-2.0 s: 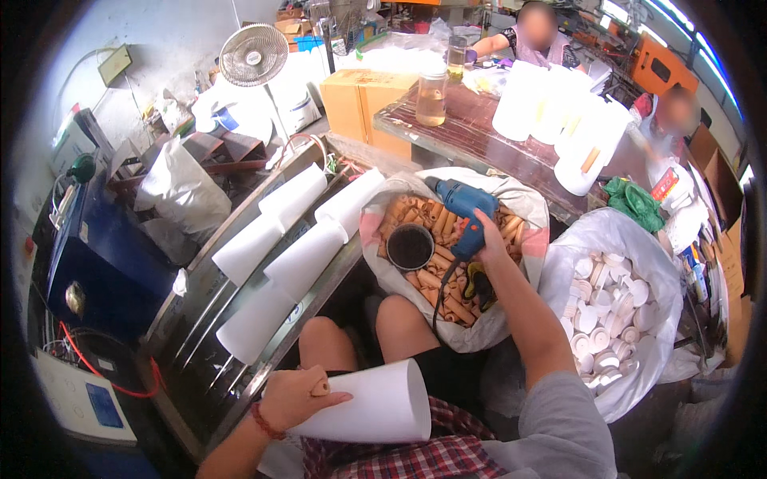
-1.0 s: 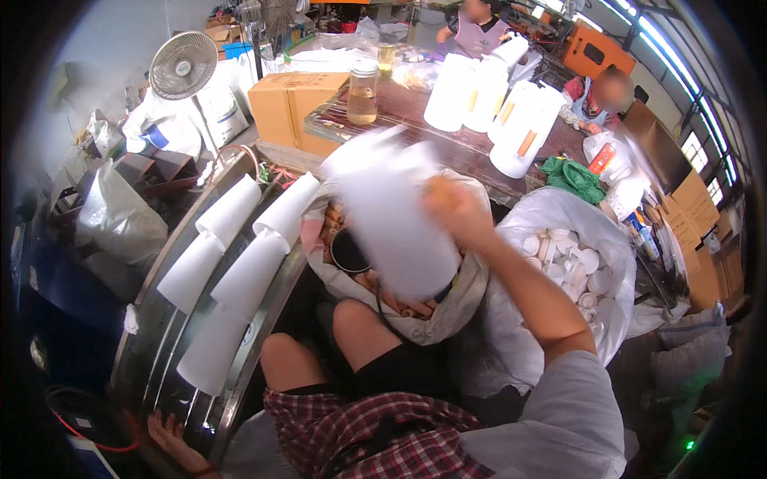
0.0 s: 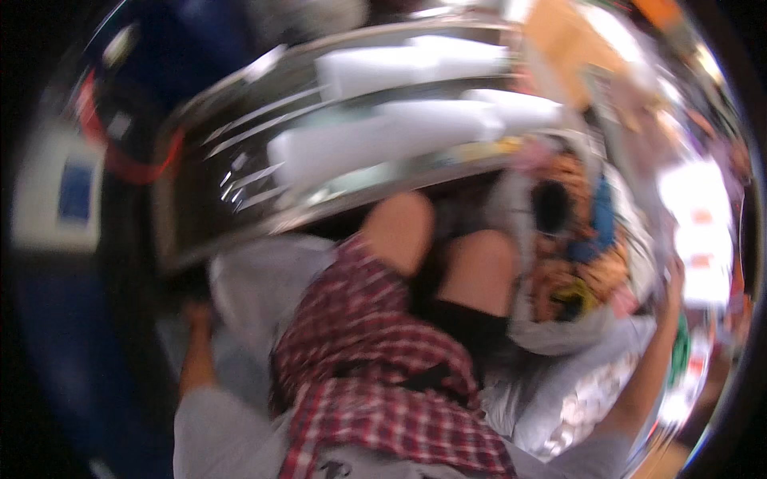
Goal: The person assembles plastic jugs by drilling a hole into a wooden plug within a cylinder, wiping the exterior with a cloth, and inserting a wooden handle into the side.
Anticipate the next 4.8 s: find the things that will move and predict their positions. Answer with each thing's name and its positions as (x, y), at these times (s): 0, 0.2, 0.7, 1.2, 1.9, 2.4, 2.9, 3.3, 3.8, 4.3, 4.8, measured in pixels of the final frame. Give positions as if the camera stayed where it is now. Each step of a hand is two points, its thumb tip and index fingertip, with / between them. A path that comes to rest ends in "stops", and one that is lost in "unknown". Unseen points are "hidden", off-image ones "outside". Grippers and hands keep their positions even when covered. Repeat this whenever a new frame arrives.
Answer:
white plastic jug: hidden hidden hidden hidden hidden (189, 327) (219, 304) (262, 317) (217, 273) (234, 188) (234, 189)
left hand: (207, 288)/(200, 286) (236, 322)/(222, 316) (255, 287)/(245, 276) (262, 184)/(251, 176) (192, 247)/(190, 246) (180, 363)/(190, 356) (189, 278)/(217, 273) (232, 295)/(254, 291) (177, 258)/(203, 241) (188, 196)/(201, 193) (181, 142)/(189, 145)
right hand: (672, 262)/(672, 256) (622, 258)/(633, 235) (503, 266)/(481, 207) (670, 265)/(703, 220) (605, 278)/(631, 237) (314, 341)/(293, 325) (265, 354)/(232, 340) (281, 351)/(252, 322) (284, 327)/(253, 306) (333, 299)/(323, 268) (342, 268)/(337, 243)

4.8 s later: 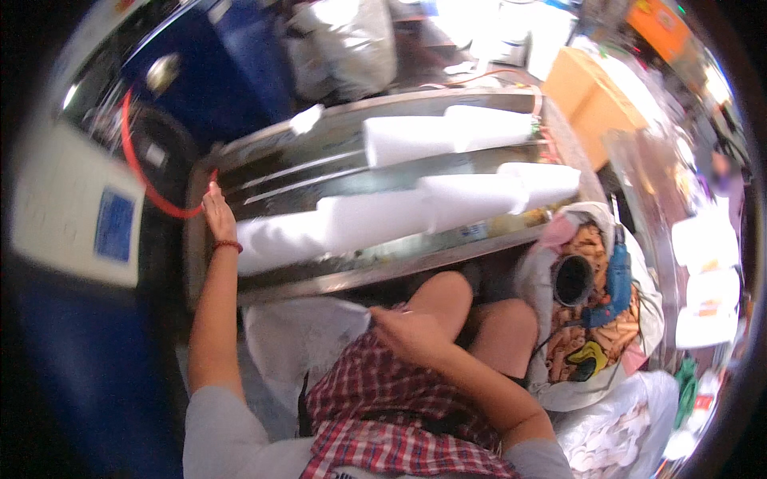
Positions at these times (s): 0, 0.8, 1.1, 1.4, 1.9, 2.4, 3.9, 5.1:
white plastic jug: (489, 128) (454, 122) (380, 138) (337, 136) (319, 119) (405, 166) (412, 223) (395, 330)
white plastic jug: (407, 140) (407, 140) (326, 151) (255, 166) (258, 180) stops
yellow and black cloth: (586, 362) (586, 362) (586, 362) (586, 362) (586, 362) (617, 329) (344, 238) (579, 368)
left hand: (217, 185)/(223, 188) (499, 150)/(504, 135) (429, 164)/(427, 158) (369, 165)/(365, 137) (284, 82)/(284, 98) (329, 151)/(344, 159) (339, 271)/(322, 250) (334, 315)/(326, 286)
right hand: (380, 335)/(376, 310) (379, 352)/(375, 343) (375, 348)/(375, 342) (372, 326)/(363, 305) (572, 341)/(589, 325) (627, 319)/(638, 305) (362, 254)/(365, 216) (605, 304)/(610, 300)

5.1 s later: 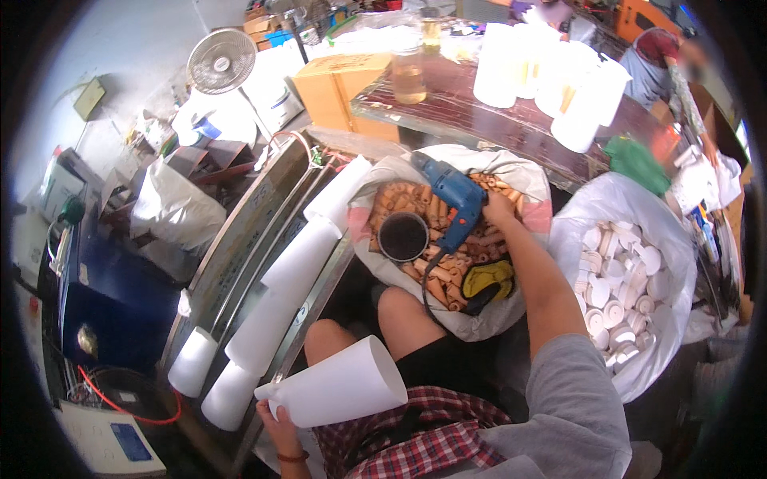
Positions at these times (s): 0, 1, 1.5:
white plastic jug: (336, 384) (332, 399) (337, 401)
left hand: (281, 406)/(265, 393) (323, 405)/(282, 379) (328, 406)/(286, 379)
right hand: (485, 207)/(487, 200) (313, 392)/(307, 372) (314, 390)/(305, 383)

